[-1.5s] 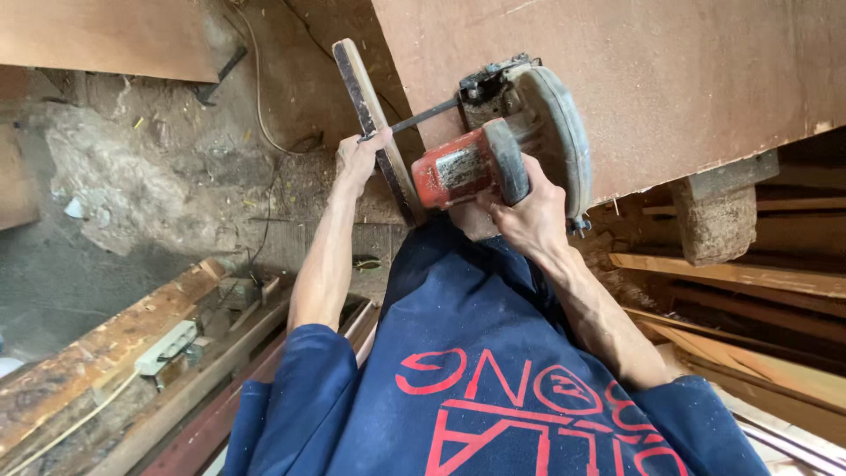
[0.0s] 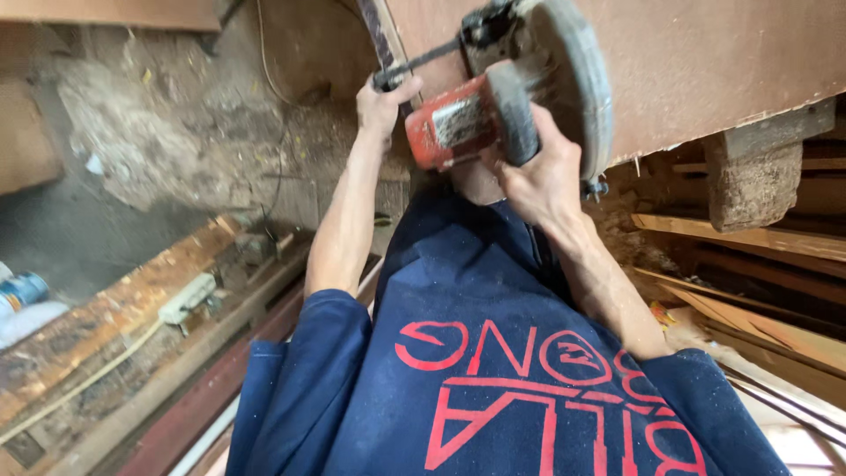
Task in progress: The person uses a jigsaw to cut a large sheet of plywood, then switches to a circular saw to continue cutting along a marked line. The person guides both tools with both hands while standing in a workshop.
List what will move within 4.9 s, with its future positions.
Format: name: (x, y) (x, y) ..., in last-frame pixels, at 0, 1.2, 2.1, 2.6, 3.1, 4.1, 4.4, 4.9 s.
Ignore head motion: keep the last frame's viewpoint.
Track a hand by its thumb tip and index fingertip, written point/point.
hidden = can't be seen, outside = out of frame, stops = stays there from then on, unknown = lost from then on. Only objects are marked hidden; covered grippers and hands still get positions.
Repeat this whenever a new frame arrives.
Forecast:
left hand: (419, 83)/(404, 74) (407, 74)/(367, 72) (436, 20)/(408, 17) (427, 60)/(392, 47) (437, 55)/(378, 37) (458, 33)/(432, 21) (434, 54)/(402, 14) (485, 28)/(461, 53)

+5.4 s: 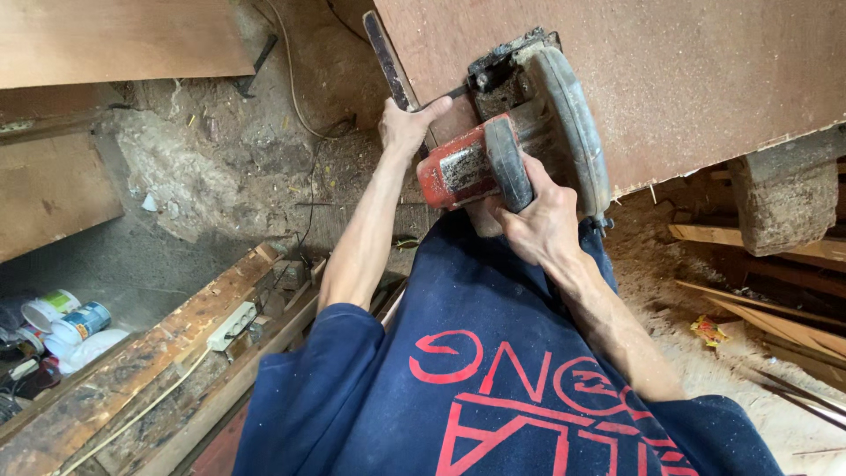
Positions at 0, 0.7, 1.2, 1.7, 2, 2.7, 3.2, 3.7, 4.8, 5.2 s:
red and grey circular saw with edge guide: (510, 138) (504, 146) (507, 139) (513, 135) (514, 133) (520, 133) (517, 129) (499, 129) (481, 56) (467, 35)
left hand: (449, 105)/(384, 100) (461, 102)/(371, 76) (471, 86)/(394, 48) (487, 106)/(418, 45) (490, 94)/(475, 72) (486, 69)/(477, 87) (469, 77)/(469, 62) (424, 104)/(442, 113) (382, 38)/(427, 46) (365, 66)/(401, 61)
right hand: (490, 206)/(510, 150) (500, 212)/(510, 150) (500, 211)/(503, 149) (492, 203)/(508, 149) (486, 203)/(507, 147) (491, 202)/(508, 148) (484, 198)/(508, 145) (480, 181)/(504, 164) (462, 116)/(466, 87) (452, 82)/(454, 48)

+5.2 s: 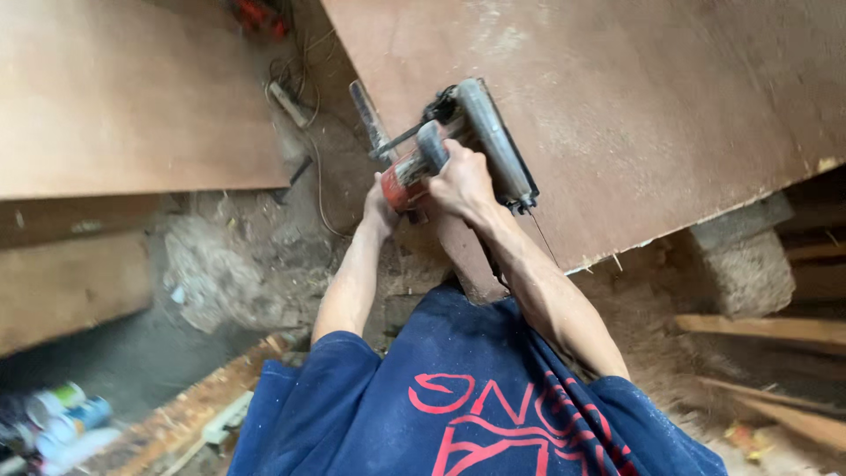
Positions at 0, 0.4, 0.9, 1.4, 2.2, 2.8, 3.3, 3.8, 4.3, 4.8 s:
red and grey circular saw with edge guide: (455, 148) (454, 151) (450, 152) (451, 168) (451, 168) (454, 138) (462, 147) (477, 135) (457, 118) (430, 90)
left hand: (378, 172)/(407, 168) (409, 217)/(438, 215) (411, 207)/(437, 213) (406, 204)/(432, 213) (408, 196)/(435, 204) (396, 181)/(418, 181) (394, 150)/(403, 154) (389, 131)/(413, 145) (385, 125)/(399, 134) (387, 107)/(393, 111)
right hand: (437, 175)/(439, 153) (430, 178)/(438, 155) (424, 169)/(435, 145) (545, 301)/(551, 274) (409, 288)/(424, 282) (423, 163)/(450, 148) (430, 178)/(448, 165) (421, 171)/(434, 159) (421, 150)/(430, 136) (413, 112)/(423, 102)

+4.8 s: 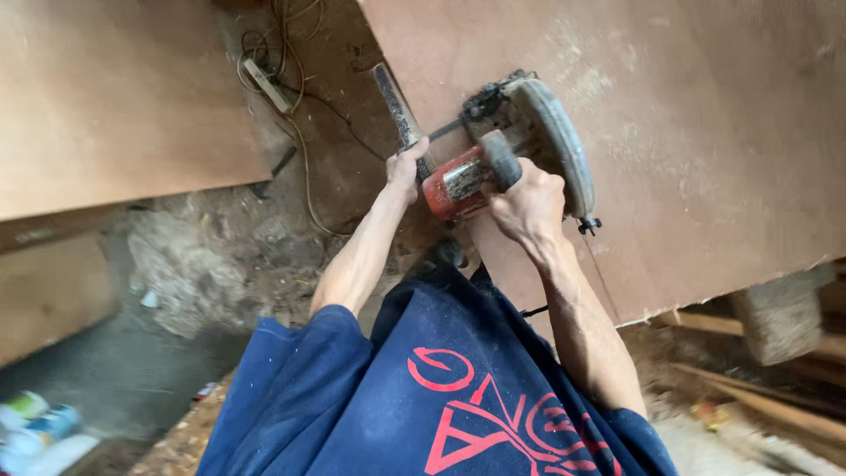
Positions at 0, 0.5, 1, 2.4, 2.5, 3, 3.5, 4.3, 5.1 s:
red and grey circular saw with edge guide: (505, 153) (486, 110) (482, 86) outside outside outside outside outside outside
left hand: (424, 139)/(427, 140) (412, 98)/(406, 107) (395, 76)/(404, 94) (362, 16)/(368, 22) (362, 10)/(367, 20) outside outside outside outside
right hand: (492, 185)/(502, 172) (466, 132)/(483, 118) (456, 123)/(471, 106) (410, 6)/(427, 2) outside outside outside outside outside

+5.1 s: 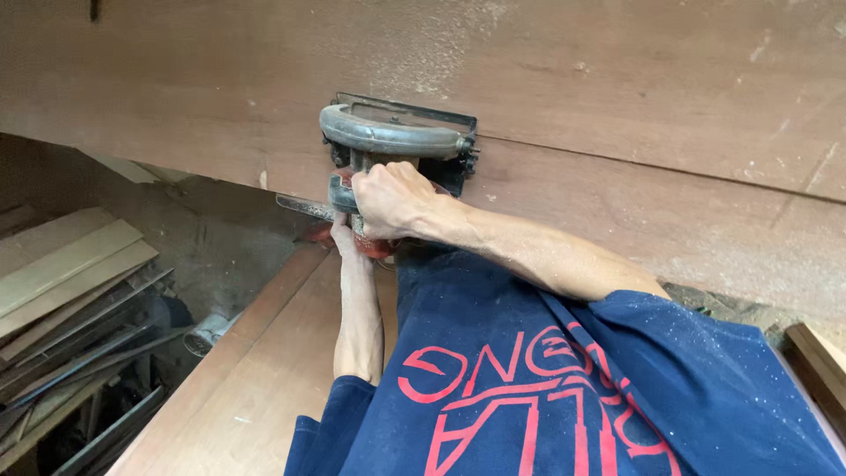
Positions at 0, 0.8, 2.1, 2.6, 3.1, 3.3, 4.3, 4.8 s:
red and grey circular saw with edge guide: (389, 161) (368, 124) (314, 94) (253, 119) (291, 114) (299, 112) (247, 97) (269, 139)
left hand: (341, 204)/(360, 188) (305, 183)/(314, 177) (246, 156)/(262, 150) (216, 159)/(238, 146) (221, 164)/(238, 143) (222, 161)/(243, 142) (209, 153)/(227, 136) (221, 196)/(237, 174)
right hand: (378, 216)/(377, 196) (301, 195)/(304, 173) (216, 153)/(213, 135) (295, 122)/(312, 89) (389, 123)/(389, 89) (391, 121)/(388, 87) (373, 99)/(371, 65) (374, 110)/(357, 68)

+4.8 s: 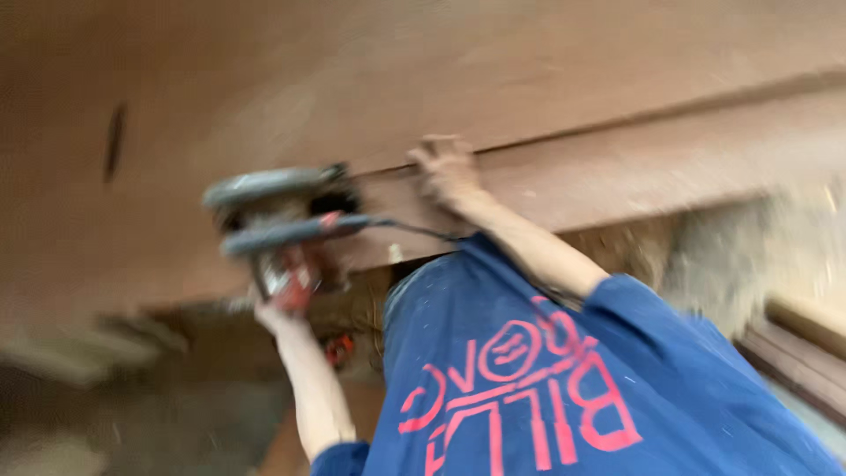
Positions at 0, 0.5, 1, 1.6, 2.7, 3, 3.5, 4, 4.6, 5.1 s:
red and grey circular saw with edge guide: (283, 227) (343, 150) (282, 182) (307, 168) (327, 195) (325, 194) (316, 197) stops
left hand: (255, 281)/(271, 258) (246, 218)/(250, 231) (221, 211)/(208, 225) (202, 213)/(203, 226) (214, 231)/(222, 233) (286, 280)/(306, 246) (350, 247)/(350, 241) (333, 249)/(338, 242) (333, 249)/(337, 242) (342, 248)/(344, 243)
right hand: (429, 187)/(417, 154) (453, 149)/(459, 133) (295, 189)/(284, 159) (311, 203)/(295, 180) (324, 224)/(304, 212) (339, 214)/(320, 200) (563, 139)/(606, 117) (690, 212)/(676, 226) (689, 203)/(678, 214) (683, 188)/(672, 197)

